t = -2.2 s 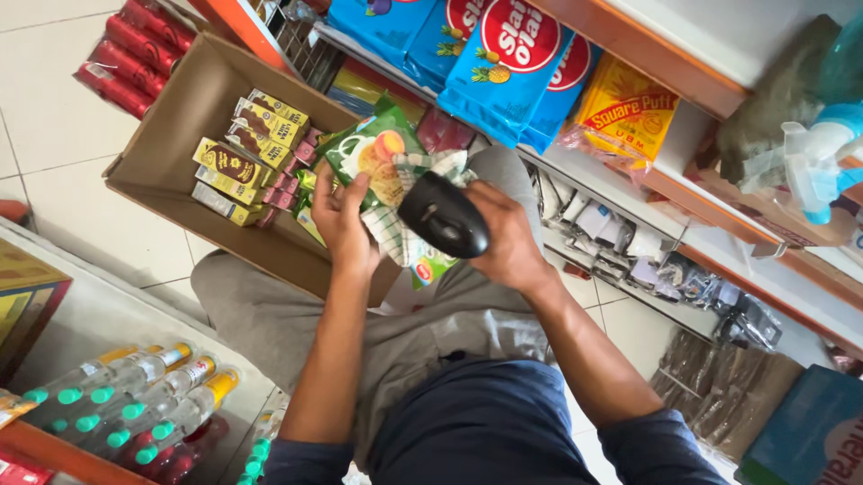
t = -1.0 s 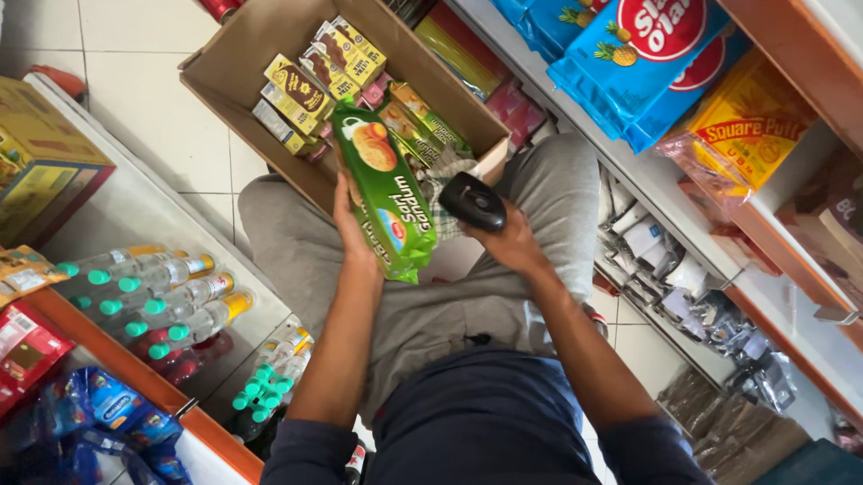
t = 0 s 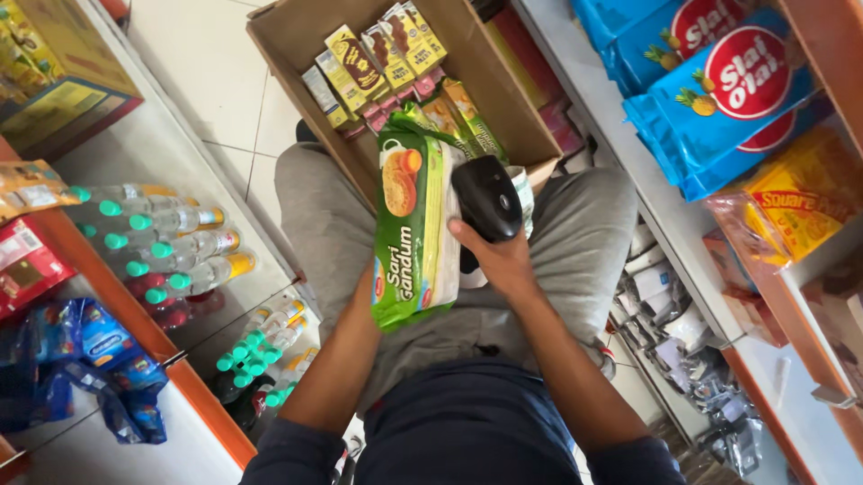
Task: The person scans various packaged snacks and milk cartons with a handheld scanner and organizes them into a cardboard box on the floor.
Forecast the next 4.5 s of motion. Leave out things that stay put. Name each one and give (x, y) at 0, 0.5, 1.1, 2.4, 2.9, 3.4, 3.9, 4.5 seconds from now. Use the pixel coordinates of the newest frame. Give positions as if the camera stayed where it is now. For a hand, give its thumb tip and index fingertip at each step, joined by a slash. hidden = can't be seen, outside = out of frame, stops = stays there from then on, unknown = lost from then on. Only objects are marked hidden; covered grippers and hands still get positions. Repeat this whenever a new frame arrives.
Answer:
black handheld barcode scanner: (487, 198) (471, 190) (483, 233) (541, 180) (634, 37) outside outside outside
green and white checked cloth: (516, 202) (513, 213) (461, 206) (484, 203) stops
large green Sari Gandum biscuit pack: (411, 224) (395, 226) (384, 231) (459, 135) outside outside outside outside
left hand: (399, 210)/(443, 209) (345, 206)/(377, 185) (392, 236)/(374, 180) (398, 182)/(396, 140) (493, 2)/outside outside outside outside
right hand: (452, 226)/(464, 202) (431, 223)/(441, 201) (470, 261)/(473, 223) (485, 229)/(506, 170) (550, 60)/outside outside outside outside

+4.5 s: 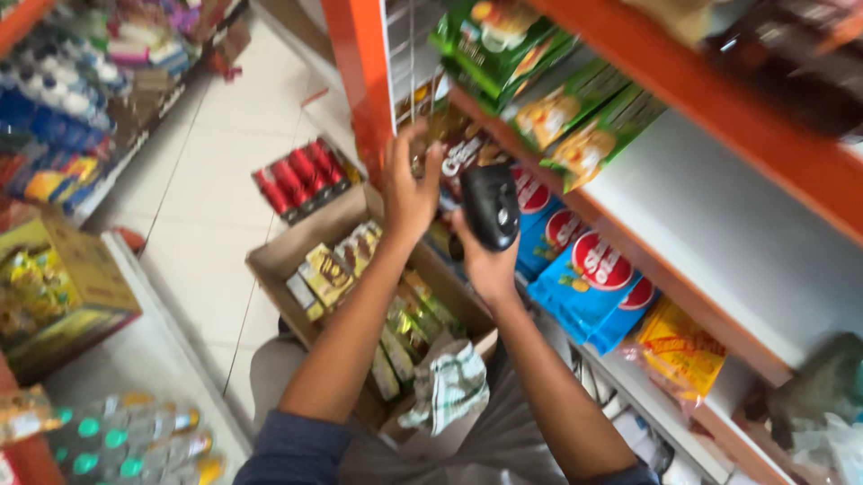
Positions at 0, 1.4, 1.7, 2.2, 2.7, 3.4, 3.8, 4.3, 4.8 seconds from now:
black handheld barcode scanner: (489, 207) (457, 306) (456, 304) (468, 301) (477, 297) (470, 315) (473, 315) (487, 312) (473, 317)
green and white checked cloth: (446, 387) (446, 387) (446, 387) (446, 387) (446, 387) (434, 358) (427, 369) (387, 338) (387, 338)
slim green and brown Sari Gandum pack: hidden (424, 308) (415, 306) (401, 306) (406, 300) (387, 294) (391, 292) (432, 321) (392, 299)
left hand: (436, 149)/(420, 127) (437, 321)/(427, 306) (429, 309)/(422, 298) (403, 315)/(374, 285) (385, 310)/(400, 289) (384, 295)/(396, 280) (387, 293)/(396, 289) (424, 309)/(442, 318) (385, 296)/(400, 294)
right hand: (457, 218)/(472, 198) (460, 324)/(466, 296) (456, 323)/(465, 296) (459, 318)/(475, 299) (458, 309)/(469, 304) (450, 334)/(453, 323) (460, 321)/(458, 323) (484, 311)/(474, 317) (463, 325)/(457, 316)

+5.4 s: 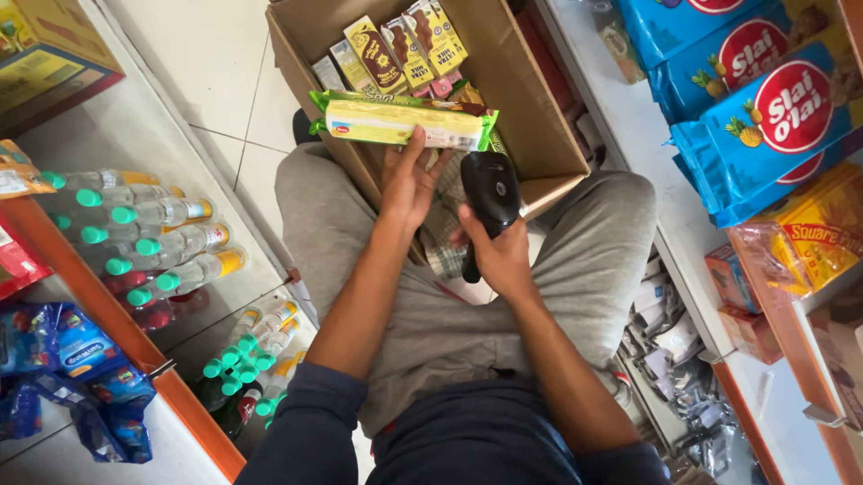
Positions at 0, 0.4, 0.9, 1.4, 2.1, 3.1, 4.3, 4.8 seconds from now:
black handheld barcode scanner: (489, 193) (483, 192) (583, 168) (832, 186) outside (615, 132) (484, 139) (497, 132)
slim green and brown Sari Gandum pack: (403, 123) (404, 124) (496, 184) (672, 132) outside outside stops
left hand: (417, 135)/(413, 120) (415, 138)/(414, 121) (508, 191)/(520, 160) (600, 271)/(637, 168) outside (598, 83)/(597, 82) (489, 134)/(473, 129) (484, 119)/(466, 99)
right hand: (461, 211)/(461, 210) (456, 209)/(455, 211) (559, 182)/(560, 158) (752, 171)/(798, 138) (846, 112)/outside (569, 129)/(583, 118) (495, 166)/(501, 129) (494, 155)/(505, 125)

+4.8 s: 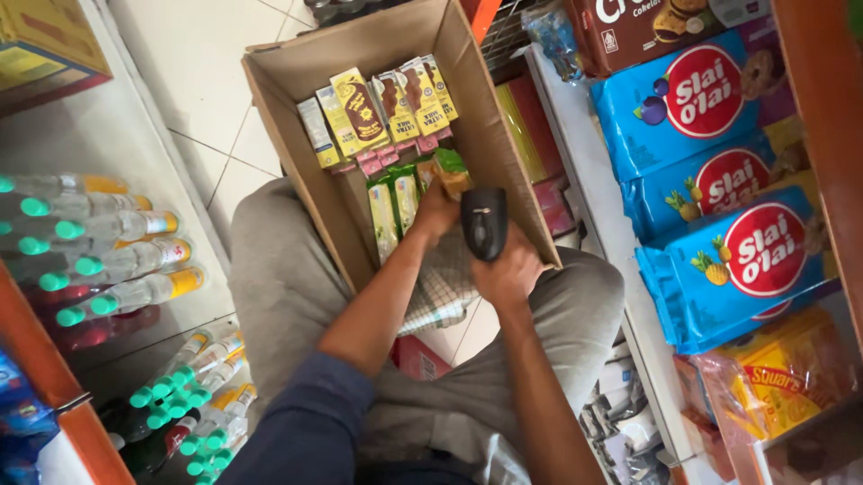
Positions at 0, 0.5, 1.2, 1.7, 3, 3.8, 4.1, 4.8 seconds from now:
black handheld barcode scanner: (484, 224) (553, 242) (567, 296) (458, 314) (473, 324) (544, 301) (525, 322) (535, 321)
green and white checked cloth: (438, 290) (438, 290) (446, 284) (431, 281) (435, 346) (486, 286) (493, 279) (483, 307)
slim green and orange Sari Gandum pack: (449, 182) (385, 206) (389, 255) (412, 262) (376, 260) (446, 267) (445, 284) (443, 298)
left hand: (474, 198)/(459, 174) (386, 203)/(392, 185) (380, 247)/(400, 228) (396, 261)/(412, 234) (338, 249)/(374, 226) (442, 249)/(441, 236) (454, 276)/(453, 245) (452, 309)/(443, 253)
right hand: (478, 246)/(494, 218) (519, 253)/(525, 250) (490, 312)/(512, 290) (404, 313)/(430, 304) (433, 344)/(449, 334) (508, 312)/(540, 311) (499, 339)/(519, 326) (489, 353)/(502, 329)

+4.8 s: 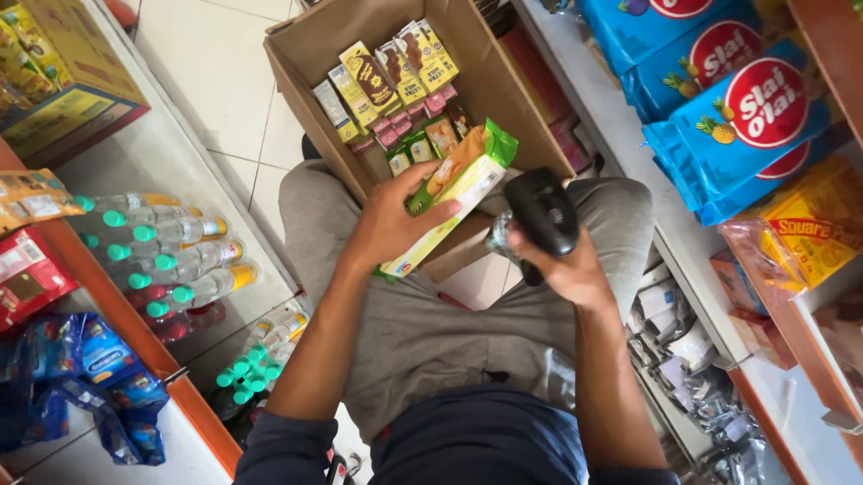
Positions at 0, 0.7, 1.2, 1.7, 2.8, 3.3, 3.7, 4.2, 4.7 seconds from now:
black handheld barcode scanner: (541, 213) (581, 205) (768, 163) (850, 89) (671, 77) (478, 166) (485, 157) stops
slim green and orange Sari Gandum pack: (449, 198) (527, 163) (768, 41) outside outside hidden hidden hidden hidden
left hand: (459, 207)/(444, 163) (506, 221)/(520, 203) (631, 166)/(640, 85) (745, 14)/outside outside (444, 183)/(435, 177) (463, 181)/(454, 162) (459, 170)/(456, 161) (453, 163)/(450, 162)
right hand: (504, 249)/(513, 230) (525, 238)/(546, 181) (669, 151)/(735, 106) (750, 87)/(836, 34) (611, 79)/(639, 51) (482, 190)/(488, 157) (487, 179)/(490, 144) (483, 169)/(490, 137) (483, 176)/(487, 146)

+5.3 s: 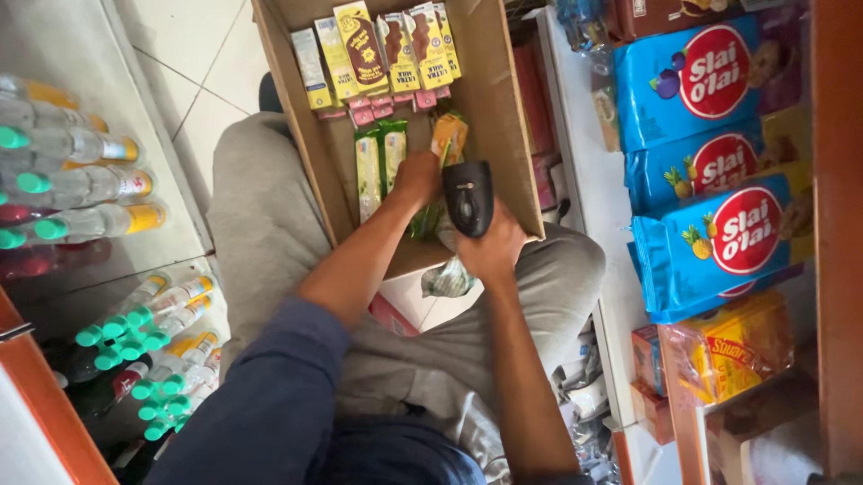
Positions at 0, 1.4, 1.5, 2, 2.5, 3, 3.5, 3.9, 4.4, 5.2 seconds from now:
black handheld barcode scanner: (468, 198) (571, 249) (486, 207) (433, 195) (448, 214) (526, 226) (518, 213) (689, 216) (527, 180) (468, 232)
green and white checked cloth: (449, 272) (457, 228) (416, 233) (419, 244) (391, 248) (439, 243) (454, 248) (558, 126) (476, 160) (491, 153)
slim green and orange Sari Gandum pack: (440, 168) (420, 167) (424, 179) (412, 193) (392, 163) (410, 194) (399, 177) (378, 166) (392, 180) (411, 189)
left hand: (432, 179)/(431, 174) (400, 159)/(414, 129) (397, 154)/(425, 137) (393, 166)/(430, 139) (380, 137)/(416, 138) (404, 167)/(430, 172) (392, 150)/(432, 152) (374, 143)/(417, 135) (384, 150)/(418, 160) (412, 187)/(431, 174)
right hand: (460, 222)/(477, 191) (508, 225)/(536, 219) (439, 210)/(471, 201) (419, 208)/(458, 183) (404, 219)/(418, 210) (473, 222)/(485, 226) (479, 230)/(504, 210) (612, 180)/(648, 189) (486, 186)/(497, 184) (449, 262)/(458, 231)

